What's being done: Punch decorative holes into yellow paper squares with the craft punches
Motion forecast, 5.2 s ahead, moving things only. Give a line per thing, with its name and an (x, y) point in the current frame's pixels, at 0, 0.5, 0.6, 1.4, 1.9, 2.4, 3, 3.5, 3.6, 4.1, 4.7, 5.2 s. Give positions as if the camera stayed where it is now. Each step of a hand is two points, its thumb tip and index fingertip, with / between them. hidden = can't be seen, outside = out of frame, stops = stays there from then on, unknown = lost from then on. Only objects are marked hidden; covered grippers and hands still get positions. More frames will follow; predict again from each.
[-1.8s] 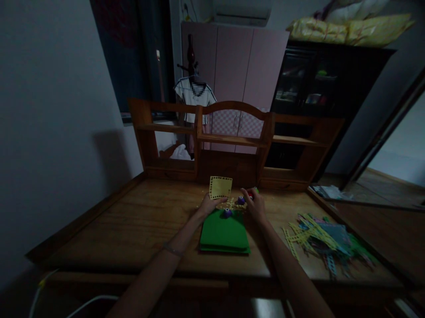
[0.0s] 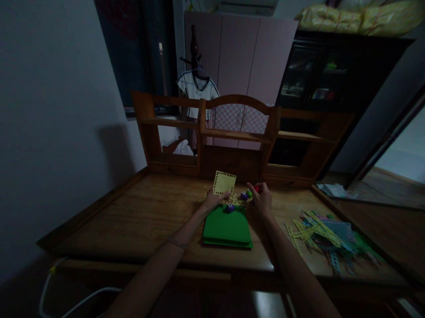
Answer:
green craft punch: (249, 194) (249, 194) (249, 194) (249, 194) (251, 191) (252, 187) (246, 183) (250, 183) (248, 184) (233, 194) stops
red craft punch: (258, 188) (251, 193) (249, 194) (239, 201) (239, 201) (239, 201) (239, 201) (239, 201) (239, 201) hidden hidden hidden
left hand: (231, 194)/(228, 189) (231, 194)/(229, 189) (231, 193)/(229, 189) (227, 189)/(226, 190) (227, 188)/(226, 190) (226, 187)/(226, 189) (228, 189)/(227, 188) (224, 185)/(225, 186) (224, 185)/(224, 188) (228, 188)/(228, 190) stops
right hand: (251, 186)/(255, 188) (240, 194)/(246, 195) (238, 197)/(244, 196) (275, 185)/(269, 187) (251, 192)/(251, 190) (250, 188)/(251, 187) (250, 184)/(247, 184) (251, 184)/(250, 184) (249, 186)/(248, 185) (237, 193)/(235, 192) stops

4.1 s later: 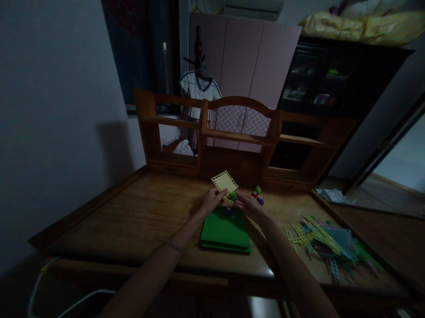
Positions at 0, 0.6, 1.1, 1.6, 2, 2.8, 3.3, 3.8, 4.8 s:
right hand: (237, 195)/(234, 195) (238, 194)/(235, 197) (238, 193)/(235, 196) (238, 192)/(236, 196) (237, 193)/(236, 197) (236, 196)/(238, 200) (235, 196)/(238, 202) (234, 198)/(239, 203) (236, 194)/(236, 198)

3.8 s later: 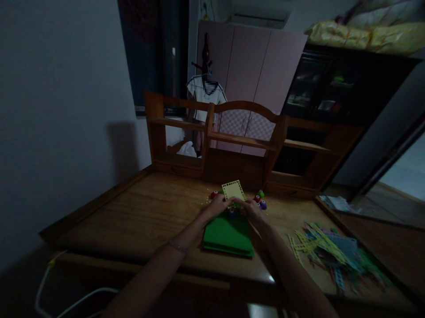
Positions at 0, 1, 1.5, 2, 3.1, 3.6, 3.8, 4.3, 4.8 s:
yellow paper square with punched border: (233, 192) (232, 190) (232, 191) (233, 192) (231, 189) (230, 188) (228, 189) (218, 183) (215, 183)
green craft punch: (237, 205) (238, 202) (238, 202) (238, 203) (235, 201) (234, 199) (238, 198) (245, 194) (253, 189)
left hand: (236, 199)/(236, 198) (234, 197)/(235, 197) (234, 198)/(235, 198) (236, 199)/(236, 199) (242, 202)/(242, 193) (233, 191)/(237, 193) (232, 192)/(233, 192) (223, 185)/(224, 186) (220, 184)/(223, 188)
right hand: (237, 201)/(242, 207) (239, 197)/(239, 201) (239, 198)/(238, 203) (238, 199)/(241, 204) (238, 198)/(237, 202) (236, 196)/(234, 199) (234, 197)/(231, 198) (253, 189)/(244, 197) (248, 193)/(254, 188)

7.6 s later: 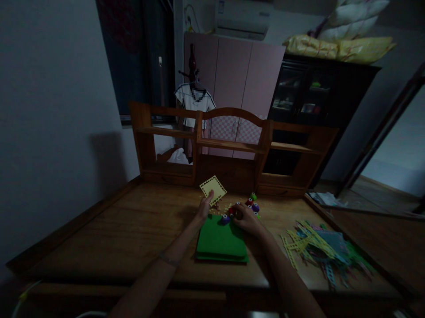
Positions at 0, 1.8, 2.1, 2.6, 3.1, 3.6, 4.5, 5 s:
yellow paper square with punched border: (212, 190) (221, 193) stops
left hand: (214, 192)/(219, 199) (225, 200)/(225, 201) (226, 201)/(227, 200) (228, 203)/(230, 201) (227, 204)/(230, 201) (228, 204)/(231, 201) (230, 204)/(232, 200) (225, 199)/(227, 200)
right hand: (235, 218)/(231, 208) (235, 203)/(232, 205) (234, 204)/(231, 205) (234, 204)/(231, 205) (233, 205)/(230, 207) (233, 205)/(231, 207) (232, 205)/(231, 208) (228, 206)/(227, 208)

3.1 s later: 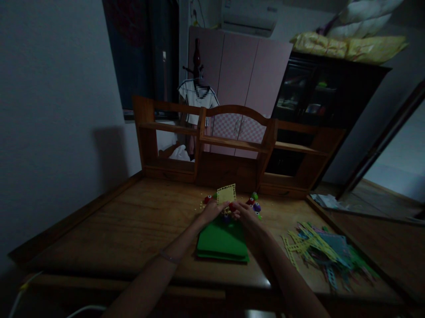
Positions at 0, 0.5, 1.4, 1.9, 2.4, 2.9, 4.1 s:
yellow paper square with punched border: (226, 195) (227, 196) (227, 196) (225, 194) (224, 192) (221, 191) (206, 188)
left hand: (229, 202)/(231, 200) (230, 203)/(232, 200) (232, 203)/(234, 199) (227, 198)/(229, 199) (223, 195)/(225, 196) (221, 194)/(223, 199) (212, 191)/(214, 199)
right hand: (235, 204)/(232, 206) (234, 204)/(232, 206) (234, 204)/(232, 207) (230, 205)/(229, 207) (233, 203)/(230, 203) (233, 207)/(234, 205) (225, 222)/(226, 214)

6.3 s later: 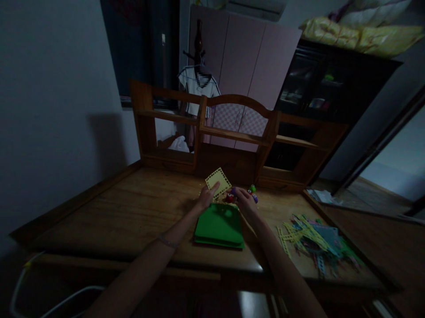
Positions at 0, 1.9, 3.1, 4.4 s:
purple craft punch: (234, 191) (238, 196) (234, 200) (234, 199)
left hand: (220, 183)/(222, 184) (220, 184)/(222, 183) (227, 191)/(227, 189) (228, 195)/(229, 191)
right hand: (238, 190)/(233, 190) (242, 187)/(238, 200) (236, 189)/(232, 201) (236, 191)/(234, 203)

